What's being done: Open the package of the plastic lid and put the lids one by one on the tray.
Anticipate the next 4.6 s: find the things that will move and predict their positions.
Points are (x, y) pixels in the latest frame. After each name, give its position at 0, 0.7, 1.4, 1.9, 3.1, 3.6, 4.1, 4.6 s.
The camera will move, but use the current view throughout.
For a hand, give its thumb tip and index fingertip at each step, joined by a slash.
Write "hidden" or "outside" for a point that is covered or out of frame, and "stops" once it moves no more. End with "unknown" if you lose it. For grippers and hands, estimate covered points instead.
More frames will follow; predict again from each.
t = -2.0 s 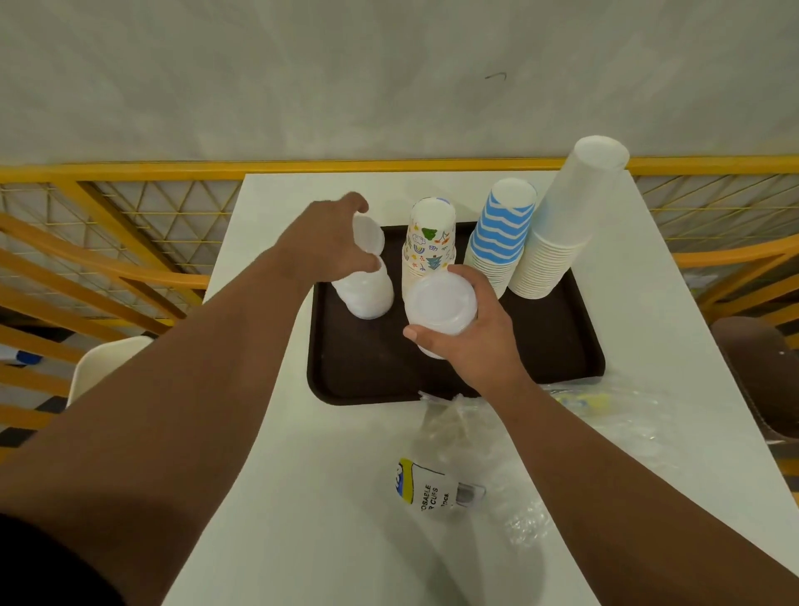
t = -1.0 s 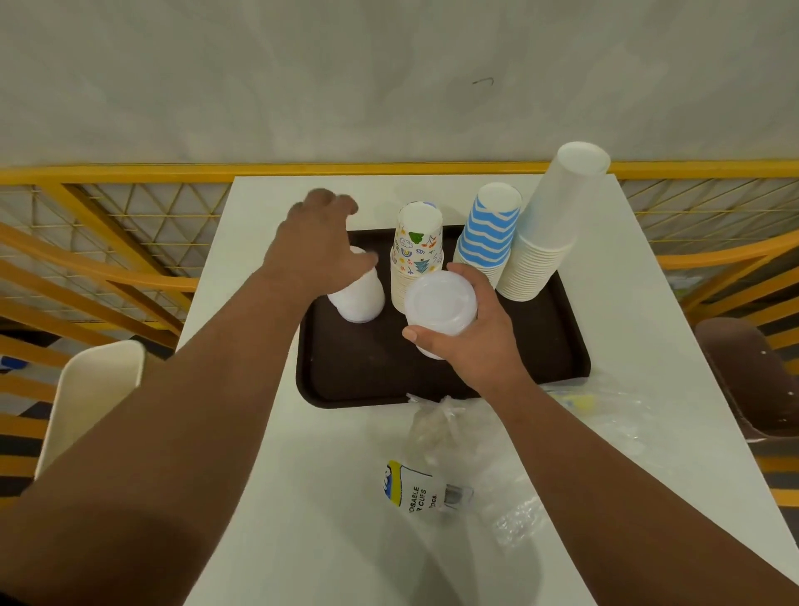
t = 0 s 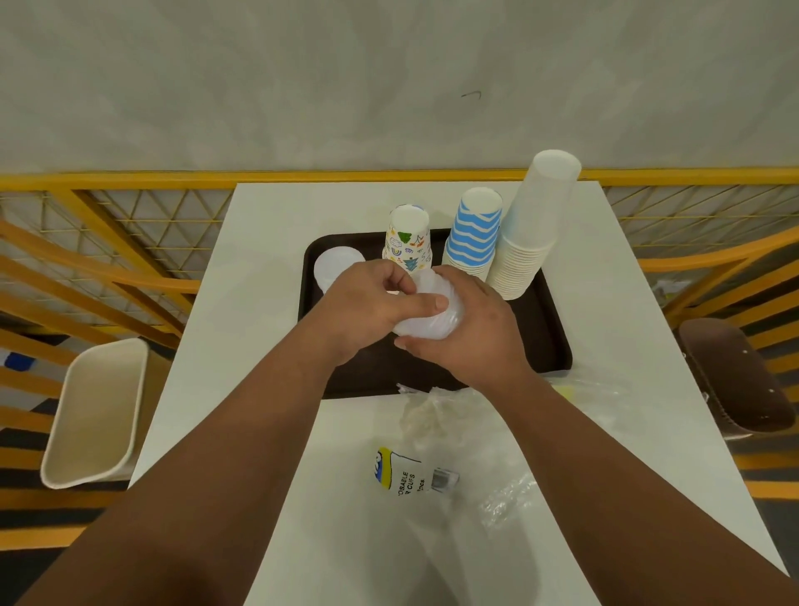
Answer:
translucent plastic lid: (426, 297) (346, 262) (331, 255) (331, 255) hidden hidden hidden hidden
translucent plastic lid: hidden hidden hidden (417, 291) (358, 263) (342, 257) stops
translucent plastic lid: hidden hidden hidden hidden hidden hidden (422, 306) (406, 300)
left hand: (449, 304)/(415, 298) (361, 281)/(343, 231) (429, 271)/(400, 267) (436, 304)/(405, 290) (366, 285)/(362, 242) (403, 259)/(379, 246) (447, 326)/(416, 302) (425, 317)/(399, 297)
right hand: (393, 338)/(431, 273) (394, 329)/(436, 273) (394, 331)/(431, 272) (388, 336)/(418, 280) (397, 332)/(435, 277) (391, 332)/(428, 272) (381, 350)/(419, 284) (375, 345)/(408, 284)

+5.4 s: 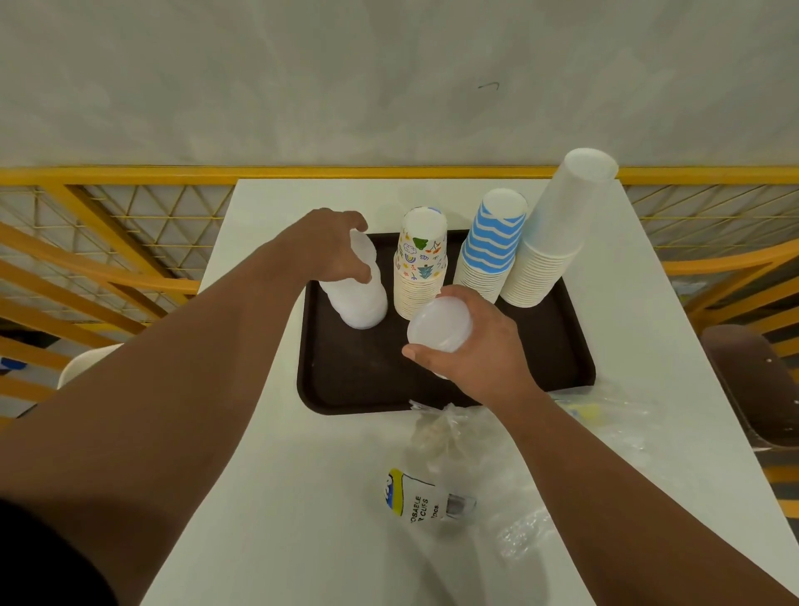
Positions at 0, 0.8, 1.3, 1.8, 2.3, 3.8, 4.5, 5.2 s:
translucent plastic lid: (360, 250) (345, 262) (345, 262) (345, 262) (345, 262) hidden hidden hidden
translucent plastic lid: hidden hidden hidden (409, 331) (376, 321) (344, 260) hidden hidden
translucent plastic lid: hidden hidden hidden hidden hidden hidden (334, 220) (351, 246)
left hand: (373, 274)/(364, 222) (464, 320)/(435, 307) (441, 299)/(438, 301) (422, 310)/(427, 314) (389, 288)/(389, 294) (449, 317)/(429, 318) (362, 240)/(336, 194) (378, 269)/(354, 204)
right hand: (405, 346)/(443, 286) (398, 351)/(437, 281) (403, 369)/(435, 277) (399, 366)/(422, 290) (394, 350)/(421, 285) (407, 361)/(434, 284) (401, 335)/(433, 283) (408, 343)/(440, 286)

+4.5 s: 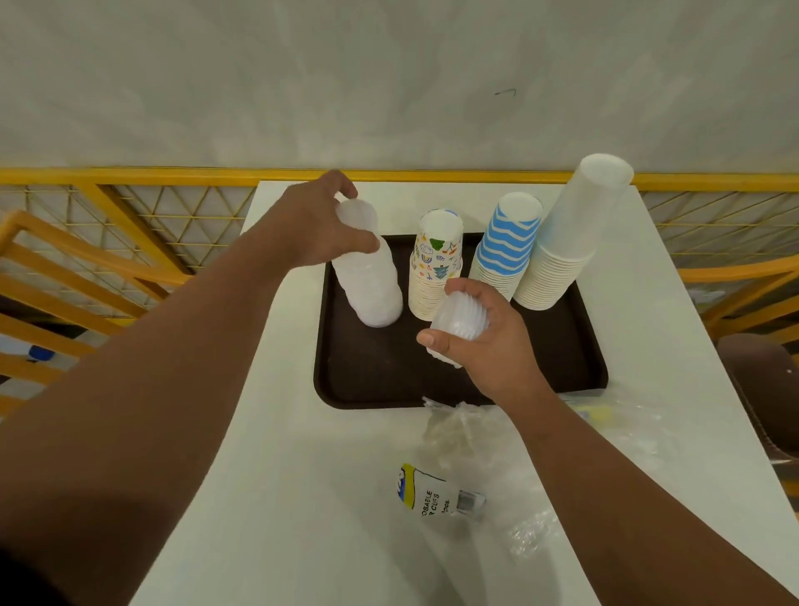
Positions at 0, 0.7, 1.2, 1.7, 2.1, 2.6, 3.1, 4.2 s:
stack of translucent plastic lids: (458, 322) (467, 325) (466, 340) (458, 333) (454, 324) (457, 313) (463, 320) (457, 313)
translucent plastic lid: (356, 220) (370, 246) (361, 252) (361, 252) (361, 252) hidden hidden hidden
translucent plastic lid: hidden hidden hidden hidden (426, 332) (355, 212) (370, 240) (361, 239)
left hand: (381, 239)/(357, 196) (395, 268)/(373, 206) (492, 340)/(483, 332) (456, 320)/(458, 323) (436, 310)/(438, 316) (376, 241)/(359, 186) (385, 270)/(376, 214) (425, 295)/(394, 277)
right hand: (418, 332)/(449, 283) (424, 340)/(456, 285) (422, 379)/(458, 268) (428, 369)/(443, 294) (422, 356)/(441, 288) (423, 337)/(447, 278) (431, 344)/(455, 285) (424, 340)/(446, 273)

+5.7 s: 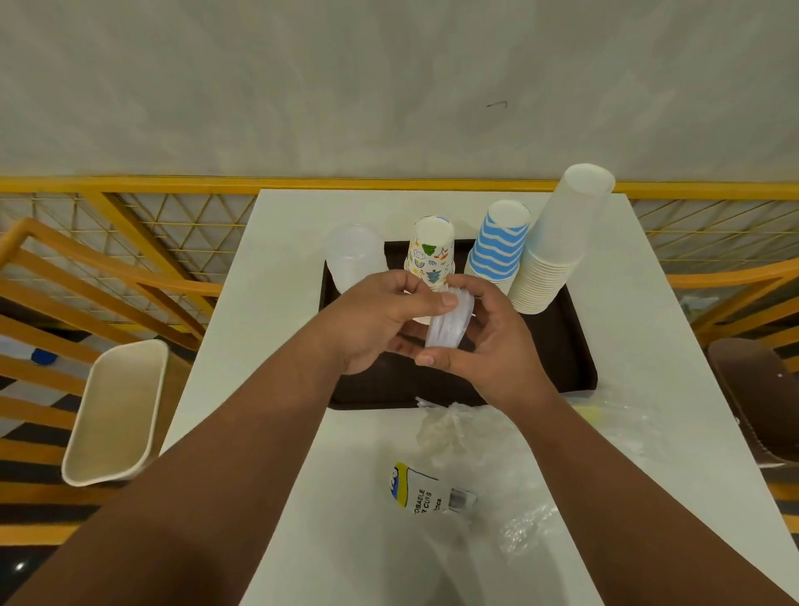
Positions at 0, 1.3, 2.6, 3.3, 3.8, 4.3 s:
stack of translucent plastic lids: (452, 319) (453, 320) (434, 315) (441, 315) (445, 316) (435, 310)
translucent plastic lid: (441, 317) (365, 240) (350, 242) hidden hidden hidden
translucent plastic lid: hidden hidden (425, 317) (359, 235) (352, 236) (352, 236)
left hand: (454, 301)/(441, 300) (381, 255)/(372, 214) (442, 304)/(430, 301) (372, 259)/(364, 209) (385, 234)/(362, 194) (454, 312)/(435, 312)
right hand: (416, 350)/(445, 282) (420, 349)/(447, 288) (405, 350)/(432, 273) (413, 344)/(439, 281) (415, 348)/(442, 282) (404, 342)/(434, 268)

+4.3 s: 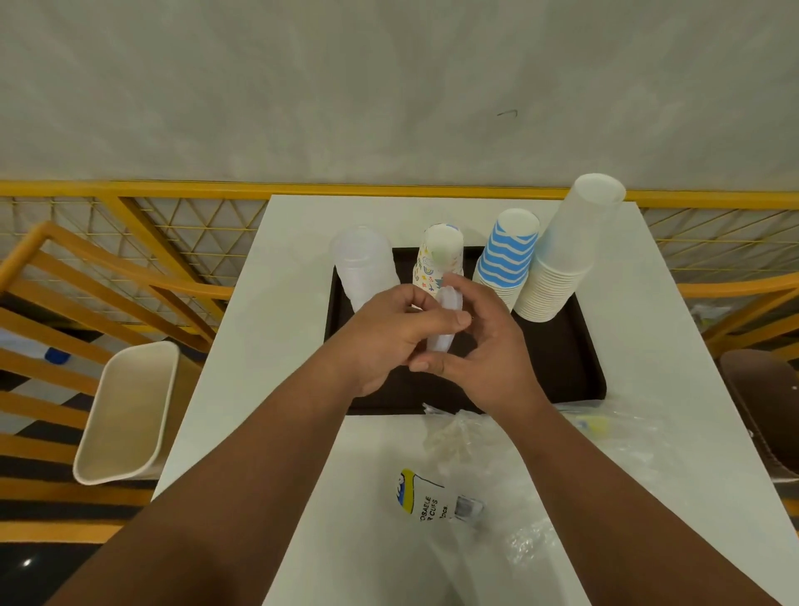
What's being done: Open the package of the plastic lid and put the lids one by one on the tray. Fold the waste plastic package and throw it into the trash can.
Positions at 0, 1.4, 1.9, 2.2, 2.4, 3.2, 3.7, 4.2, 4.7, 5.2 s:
clear plastic wrapper with yellow and blue logo: (594, 426) (594, 426) (594, 426) (594, 426) (594, 426) (587, 441) (695, 391) (678, 480) outside outside
left hand: (463, 320)/(444, 320) (383, 280)/(388, 221) (386, 280)/(389, 207) (398, 242)/(384, 170) (467, 248)/(443, 208) (534, 429)/(524, 405) (586, 388)/(570, 381) (600, 415)/(531, 355) outside outside
right hand: (413, 349)/(443, 275) (423, 371)/(449, 335) (423, 375)/(447, 338) (432, 356)/(455, 327) (461, 341)/(468, 319) (644, 412)/(638, 386) (714, 369)/(683, 358) (637, 461)/(621, 432) outside outside

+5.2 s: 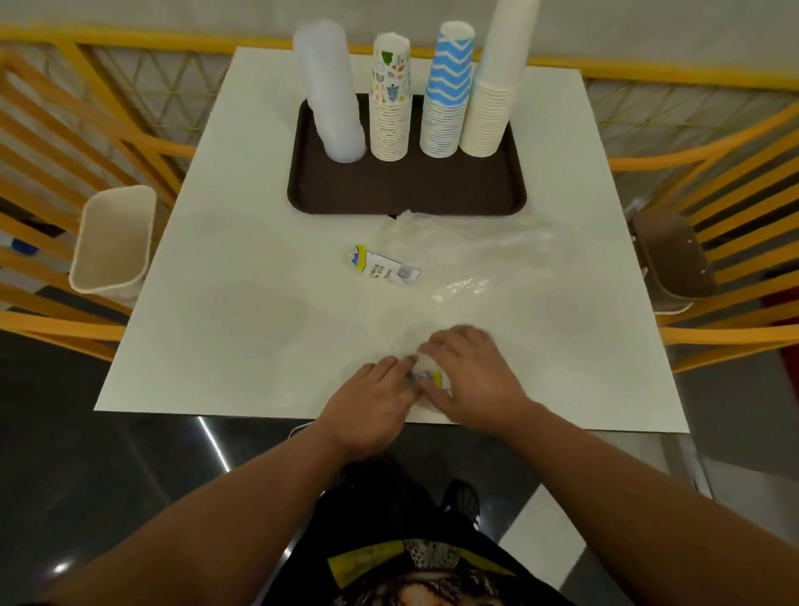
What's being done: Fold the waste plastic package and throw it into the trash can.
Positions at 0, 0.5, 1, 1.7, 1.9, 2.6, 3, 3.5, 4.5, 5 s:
clear plastic wrapper with yellow and blue logo: (431, 375) (433, 374) (455, 364) (433, 363) (425, 362) (437, 352) (443, 351) (454, 356) (512, 344) (500, 344)
left hand: (402, 407)/(420, 380) (381, 376)/(385, 380) (419, 382)/(436, 362) (390, 381)/(408, 347) (360, 366)/(374, 335) (363, 361)/(384, 351) (381, 365)/(407, 356) (397, 373)/(426, 353) (507, 340)/(507, 331) (498, 342)/(496, 326)
right hand: (424, 377)/(424, 351) (462, 374)/(465, 383) (475, 354)/(497, 366) (474, 385)/(483, 339) (479, 384)/(489, 340) (502, 362)/(500, 364) (504, 345)/(522, 347) (463, 383)/(465, 363) (522, 342)/(501, 359) (514, 351)/(517, 325)

